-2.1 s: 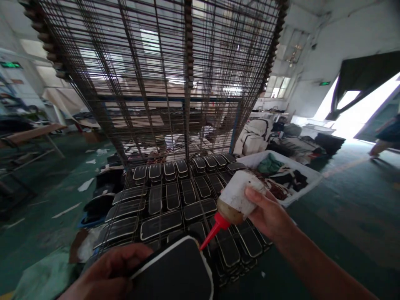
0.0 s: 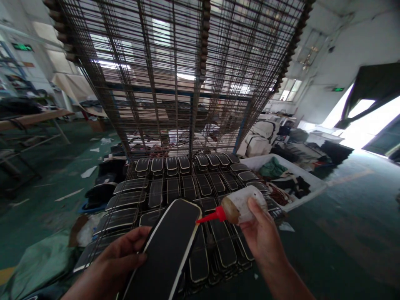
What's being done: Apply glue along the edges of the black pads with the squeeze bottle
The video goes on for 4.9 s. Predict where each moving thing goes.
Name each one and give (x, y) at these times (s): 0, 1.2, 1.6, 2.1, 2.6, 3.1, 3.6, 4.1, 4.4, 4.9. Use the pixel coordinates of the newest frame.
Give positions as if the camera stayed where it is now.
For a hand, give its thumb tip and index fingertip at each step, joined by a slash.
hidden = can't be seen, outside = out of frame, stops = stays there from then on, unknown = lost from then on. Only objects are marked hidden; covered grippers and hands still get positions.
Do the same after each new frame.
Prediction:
glue squeeze bottle with red nozzle: (241, 207) (224, 257) (227, 251) (239, 237) (230, 248) (220, 241) (225, 238) (231, 235) (227, 232) (258, 208)
black pad with white edge: (165, 252) (152, 274) (148, 258) (165, 233) (168, 227) (164, 211) (178, 213) (191, 215) (189, 219) (186, 225)
left hand: (151, 254)/(157, 232) (150, 247)/(151, 233) (139, 244)/(139, 232) (148, 238)/(143, 235) (153, 230)/(149, 226) (156, 222)/(153, 217) unknown
right hand: (250, 198)/(247, 196) (237, 254)/(232, 224) (240, 250)/(236, 220) (253, 238)/(255, 215) (244, 246)/(246, 221) (234, 234)/(225, 229) unknown

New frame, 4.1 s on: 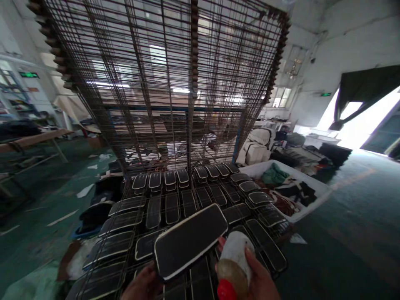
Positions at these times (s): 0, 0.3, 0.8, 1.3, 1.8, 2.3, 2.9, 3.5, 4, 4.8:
glue squeeze bottle with red nozzle: (234, 263) (229, 261) (261, 230) (270, 224) (271, 232) (262, 256) (258, 288) (257, 288) (239, 237) (364, 298)
black pad with white edge: (190, 240) (187, 248) (182, 256) (191, 264) (192, 271) (184, 285) (175, 296) (175, 266) (199, 286) (273, 279)
left hand: (156, 264)/(154, 257) (169, 235)/(174, 225) (176, 268)/(192, 246) (179, 285)/(198, 254) (186, 286)/(203, 261) (184, 280)/(199, 248) (180, 268)/(191, 248) (171, 247)/(174, 238) (193, 276)/(202, 251) (268, 275)/(267, 246)
right hand: (244, 249)/(226, 244) (236, 241)/(222, 237) (273, 221)/(263, 212) (281, 217)/(277, 204) (282, 226)/(280, 214) (275, 251)/(269, 233) (275, 289)/(264, 253) (272, 295)/(262, 258) (248, 231)/(247, 224) outside/(359, 268)

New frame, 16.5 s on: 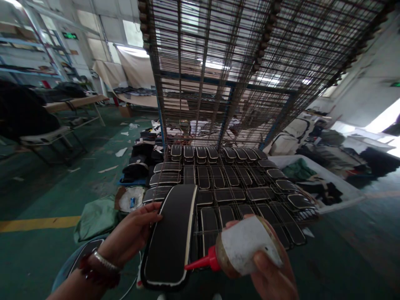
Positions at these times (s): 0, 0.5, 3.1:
glue squeeze bottle with red nozzle: (244, 247) (257, 232) (225, 243)
black pad with white edge: (170, 234) (174, 223) (192, 215)
left hand: (167, 217)/(168, 205) (156, 223)/(151, 219) unknown
right hand: (260, 250)/(252, 219) (271, 236)/(270, 213) (239, 233)/(219, 228)

